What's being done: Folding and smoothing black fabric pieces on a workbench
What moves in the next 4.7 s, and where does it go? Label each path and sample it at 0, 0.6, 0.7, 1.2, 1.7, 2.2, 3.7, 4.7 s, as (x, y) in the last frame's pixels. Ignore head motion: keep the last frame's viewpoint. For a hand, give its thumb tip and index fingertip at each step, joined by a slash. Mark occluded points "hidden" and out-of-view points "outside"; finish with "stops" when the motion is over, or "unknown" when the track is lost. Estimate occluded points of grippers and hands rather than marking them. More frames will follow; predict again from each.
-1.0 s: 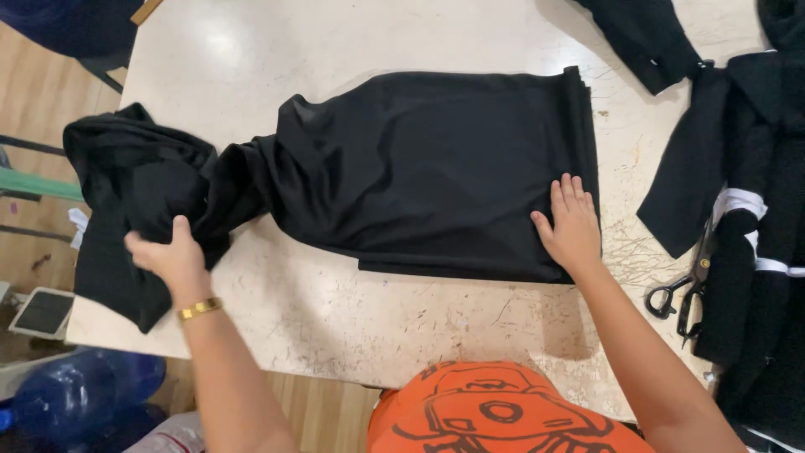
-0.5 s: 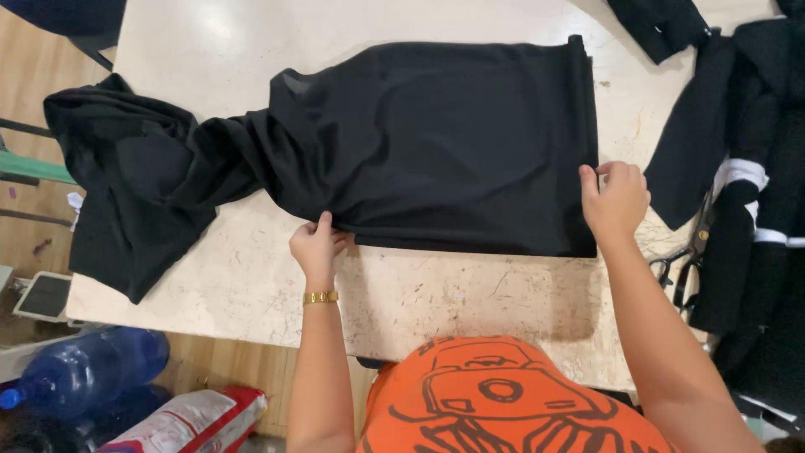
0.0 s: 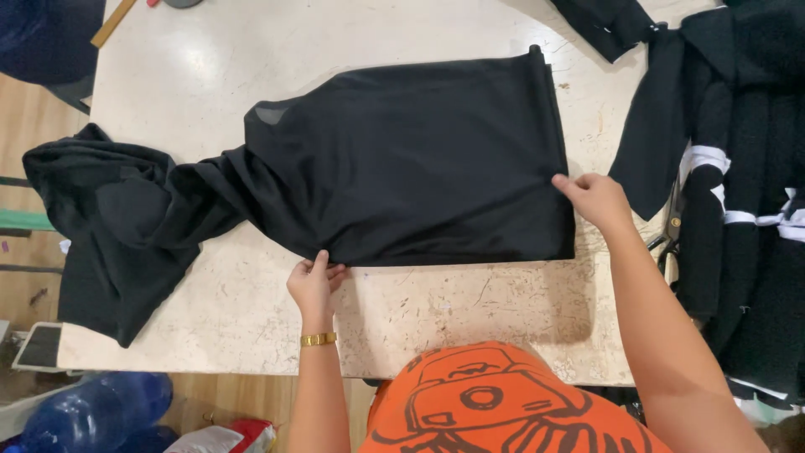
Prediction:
left hand: (322, 253)/(321, 260) (322, 252)/(313, 258) (322, 253)/(300, 258) (435, 212)/(419, 191) (416, 178)/(396, 155) (352, 96)/(343, 83) (458, 198)/(428, 158) (305, 237)/(301, 248)
right hand: (552, 184)/(572, 192) (562, 239)/(576, 241) (565, 242)/(579, 243) (541, 114)/(559, 116) (549, 118)/(571, 103) (503, 200)/(529, 160) (505, 162)/(526, 126) (577, 241)/(582, 240)

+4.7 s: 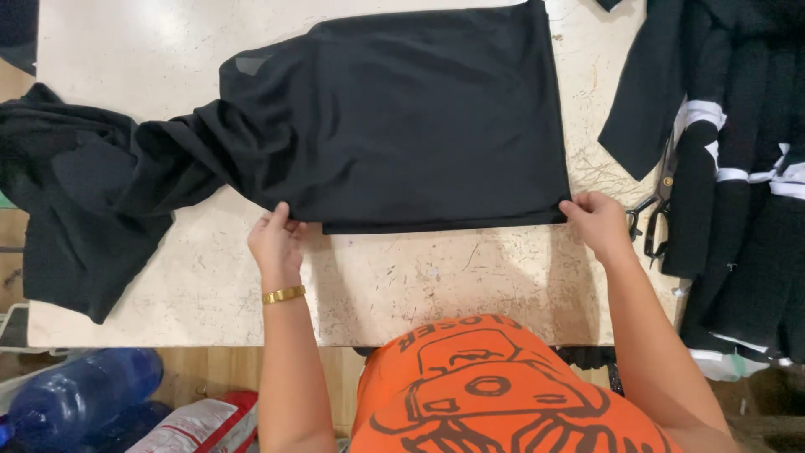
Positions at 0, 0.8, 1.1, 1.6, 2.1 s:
left hand: (281, 207)/(278, 218) (274, 198)/(261, 193) (234, 187)/(239, 209) (267, 227)/(218, 227) (404, 194)/(377, 154)
right hand: (566, 206)/(571, 205) (563, 202)/(565, 205) (562, 202)/(565, 205) (566, 204)/(574, 203) (491, 184)/(517, 142)

